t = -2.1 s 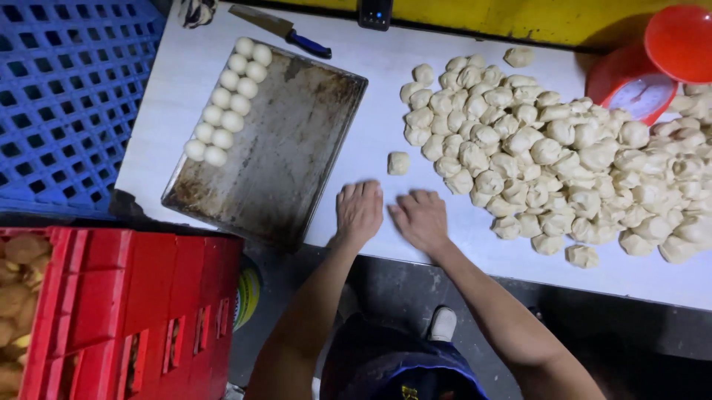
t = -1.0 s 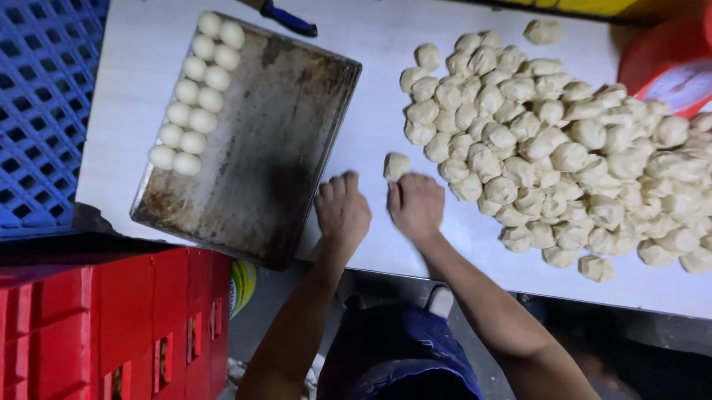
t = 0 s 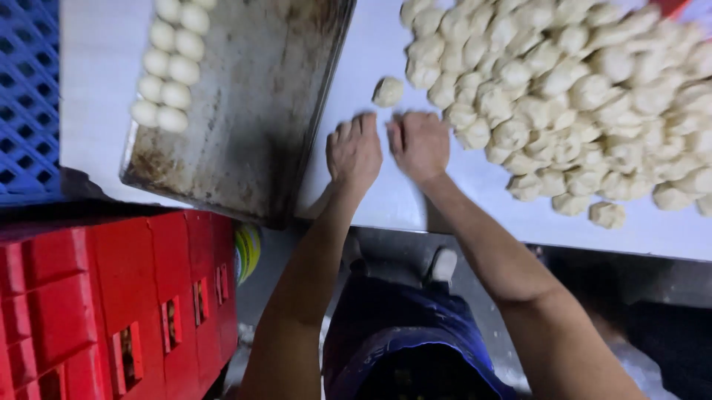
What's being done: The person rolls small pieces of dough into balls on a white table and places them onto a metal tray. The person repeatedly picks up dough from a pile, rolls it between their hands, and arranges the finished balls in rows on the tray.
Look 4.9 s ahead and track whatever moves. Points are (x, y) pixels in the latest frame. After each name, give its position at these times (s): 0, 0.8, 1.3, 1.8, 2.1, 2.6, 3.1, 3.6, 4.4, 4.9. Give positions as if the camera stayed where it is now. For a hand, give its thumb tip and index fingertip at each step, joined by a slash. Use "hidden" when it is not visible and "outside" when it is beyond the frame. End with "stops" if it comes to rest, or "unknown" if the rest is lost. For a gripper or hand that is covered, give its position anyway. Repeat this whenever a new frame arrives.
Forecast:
left hand: (372, 130)/(372, 119) (368, 151)/(370, 137) (365, 128)/(363, 113) (341, 177)/(344, 164) (380, 120)/(381, 108) (364, 148)/(366, 131) (350, 193)/(355, 187) (378, 144)/(380, 131) (354, 169)/(358, 158) (385, 125)/(382, 118)
right hand: (390, 126)/(406, 130) (388, 150)/(401, 153) (395, 131)/(404, 137) (433, 191)/(442, 197) (396, 131)/(408, 137) (420, 144)/(427, 154) (430, 210)/(440, 213) (397, 155)/(407, 155) (411, 194)/(421, 191) (395, 131)/(409, 134)

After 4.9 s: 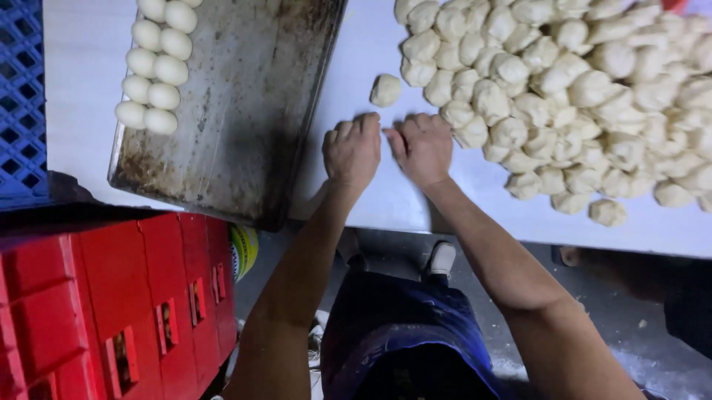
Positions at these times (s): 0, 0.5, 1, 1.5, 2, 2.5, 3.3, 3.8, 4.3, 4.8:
smooth dough ball: hidden hidden hidden hidden (349, 211) (112, 142) (109, 138) (122, 146) stops
smooth dough ball: hidden hidden hidden hidden (423, 200) (273, 212) (151, 150) stops
left hand: (378, 126)/(375, 119) (367, 143)/(365, 137) (363, 153)/(364, 145) (351, 167)/(353, 157) (342, 219)/(347, 195) (117, 153)/(90, 130) (118, 141)/(80, 120) (314, 129)/(315, 114) (511, 126)/(504, 117) (372, 169)/(357, 169)
right hand: (388, 132)/(402, 135) (398, 145)/(413, 155) (412, 161)/(424, 171) (425, 181)/(436, 192) (426, 217)/(413, 198) (260, 230)/(257, 207) (182, 145)/(178, 116) (370, 176)/(386, 154) (440, 201)/(444, 190) (401, 186)/(406, 160)

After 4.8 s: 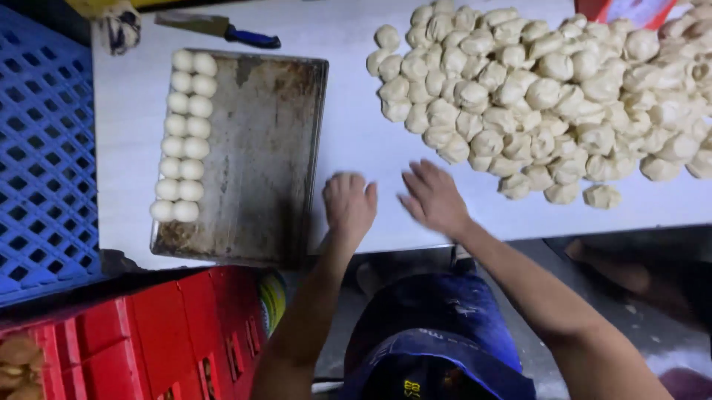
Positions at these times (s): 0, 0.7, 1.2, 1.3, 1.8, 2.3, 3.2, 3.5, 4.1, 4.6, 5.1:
left hand: (375, 187)/(362, 189) (368, 162)/(364, 156) (347, 215)/(342, 207) (349, 190)/(341, 178) (358, 217)/(354, 206) (372, 143)/(366, 141) (358, 203)/(358, 195) (359, 147)/(359, 136) (355, 161)/(349, 147) (341, 206)/(339, 195) (362, 178)/(359, 169)
right hand: (403, 197)/(403, 174) (392, 156)/(400, 153) (429, 217)/(442, 215) (417, 185)/(430, 187) (412, 210)/(420, 208) (377, 155)/(391, 155) (410, 208)/(417, 206) (388, 147)/(398, 150) (390, 155)/(399, 158) (429, 201)/(441, 203) (401, 194)/(408, 189)

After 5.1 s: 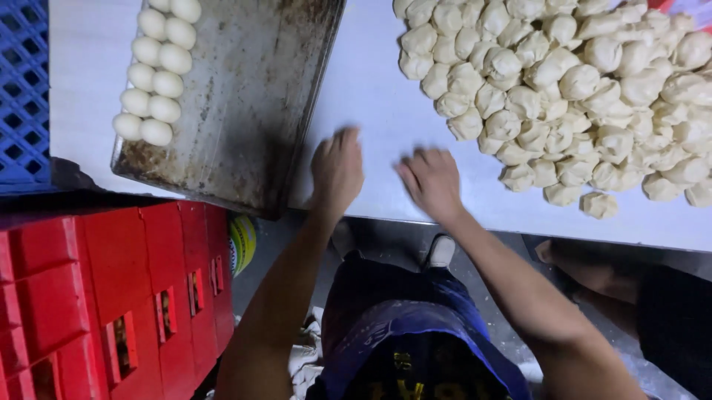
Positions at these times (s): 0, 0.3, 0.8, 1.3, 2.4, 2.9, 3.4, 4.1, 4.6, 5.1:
left hand: (358, 143)/(358, 132) (352, 124)/(352, 105) (331, 154)/(333, 148) (355, 133)/(355, 125) (379, 92)/(378, 85) (354, 121)/(357, 115) (338, 158)/(340, 149) (338, 159)/(340, 151) (383, 141)/(381, 131) (155, 204)/(117, 182)
right hand: (397, 168)/(404, 164) (404, 125)/(415, 133) (421, 175)/(432, 179) (394, 163)/(403, 160) (389, 109)/(407, 117) (411, 140)/(423, 148) (419, 189)/(434, 193) (425, 191)/(437, 196) (400, 120)/(402, 117) (419, 182)/(408, 162)

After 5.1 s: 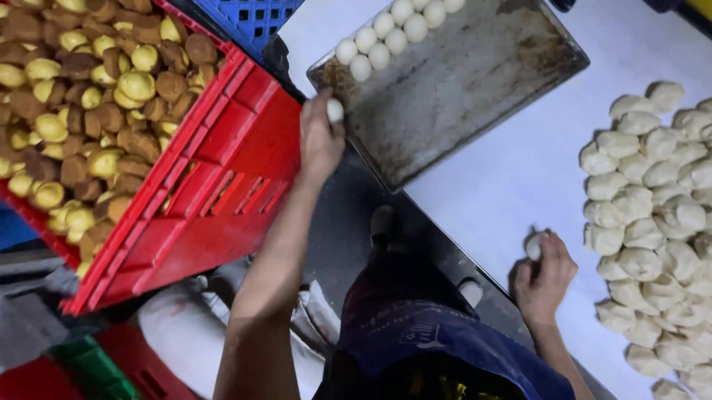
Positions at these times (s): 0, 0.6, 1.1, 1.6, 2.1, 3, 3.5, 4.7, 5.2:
piece of dough: (535, 247) (342, 98) (340, 77) (340, 86) stops
piece of dough: (334, 110) (336, 69) (333, 62) hidden hidden (323, 70) stops
piece of dough: hidden hidden hidden hidden hidden hidden hidden outside (520, 237)
left hand: (334, 122)/(329, 89) (322, 70)/(319, 36) (322, 54)/(318, 30) (329, 26)/outside (362, 12)/(364, 5) outside (448, 10)/outside (526, 218)/(529, 204) (524, 207)/(531, 200)
right hand: (531, 258)/(541, 236) (327, 96)/(335, 75) (321, 86)/(335, 53) (378, 65)/(395, 54) (381, 53)/(389, 45) (423, 20)/(429, 3) (477, 177)/(476, 172) outside (500, 242)/(542, 219)

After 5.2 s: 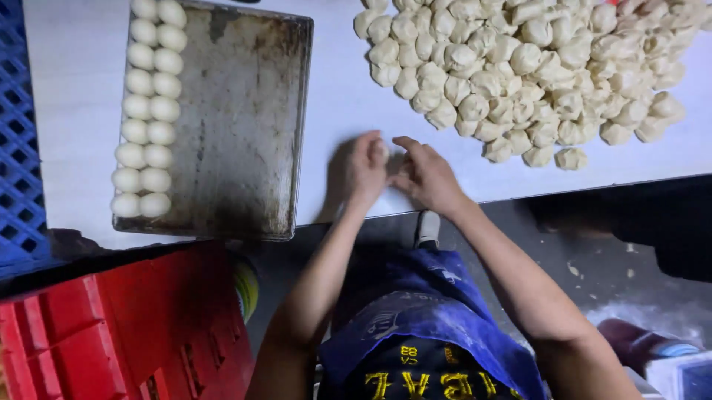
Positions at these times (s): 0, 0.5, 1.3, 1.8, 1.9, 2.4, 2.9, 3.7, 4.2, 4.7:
left hand: (378, 143)/(377, 133) (363, 142)/(350, 146) (362, 107)/(355, 94) (348, 167)/(337, 153) (350, 137)/(342, 124) (361, 165)/(357, 158) (363, 96)/(362, 85) (363, 95)/(359, 89) (350, 112)/(348, 105) (344, 169)/(343, 164)
right hand: (391, 181)/(396, 138) (381, 148)/(382, 129) (375, 126)/(386, 123) (419, 174)/(426, 165) (397, 143)/(405, 141) (398, 174)/(408, 169) (380, 107)/(390, 109) (372, 111)/(387, 116) (390, 124)/(401, 129) (432, 172)/(442, 175)

